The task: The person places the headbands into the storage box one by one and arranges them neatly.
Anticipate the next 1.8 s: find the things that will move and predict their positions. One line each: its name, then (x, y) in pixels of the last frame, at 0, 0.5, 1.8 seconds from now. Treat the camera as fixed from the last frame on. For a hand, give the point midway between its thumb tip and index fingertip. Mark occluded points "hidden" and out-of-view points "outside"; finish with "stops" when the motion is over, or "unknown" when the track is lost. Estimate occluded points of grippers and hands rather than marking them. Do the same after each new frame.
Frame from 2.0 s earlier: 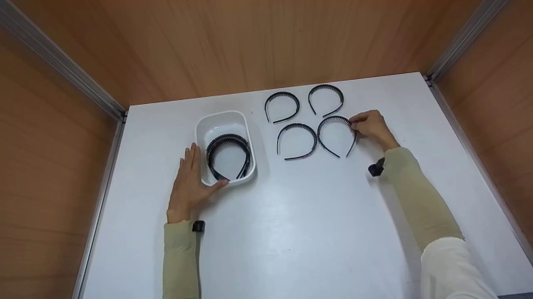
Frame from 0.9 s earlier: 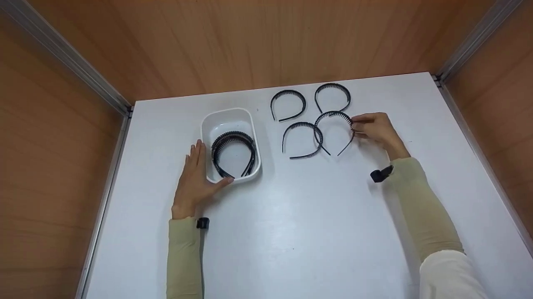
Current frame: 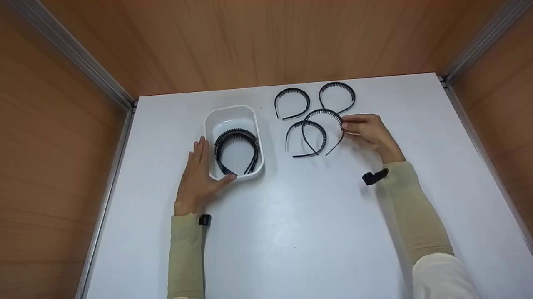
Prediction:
black toothed headband: (323, 130) (313, 130) (283, 131)
right hand: (337, 123) (327, 122) (298, 120)

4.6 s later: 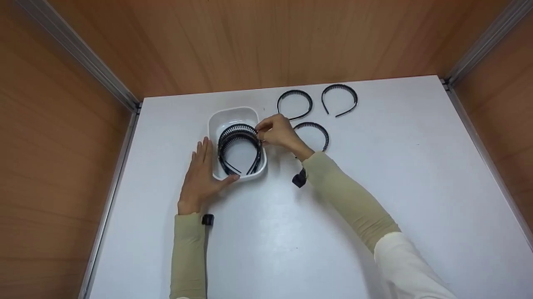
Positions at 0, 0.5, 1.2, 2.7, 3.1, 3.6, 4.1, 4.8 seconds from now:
right hand: (253, 133) (249, 136) (248, 138) (255, 133) (268, 129) (290, 127) (308, 128) (320, 132)

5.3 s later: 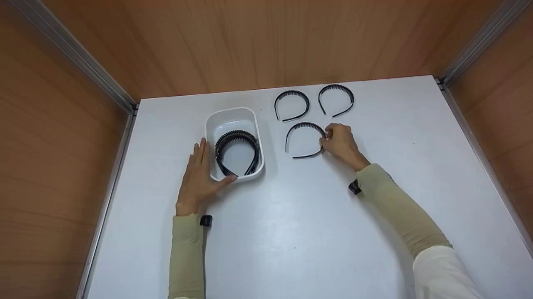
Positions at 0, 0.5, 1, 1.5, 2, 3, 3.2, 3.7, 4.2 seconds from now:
black toothed headband: (306, 140) (307, 140) (307, 143) (308, 145) (308, 146) (303, 141) (299, 139) (292, 138) (283, 137)
right hand: (320, 136) (321, 138) (323, 138) (322, 138) (321, 138) (316, 130) (312, 129) (304, 126) (295, 123)

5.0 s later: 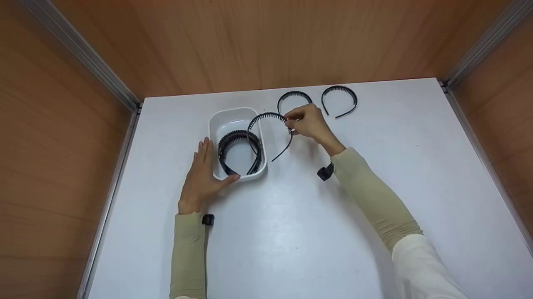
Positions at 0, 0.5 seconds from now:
right hand: (281, 121) (271, 122)

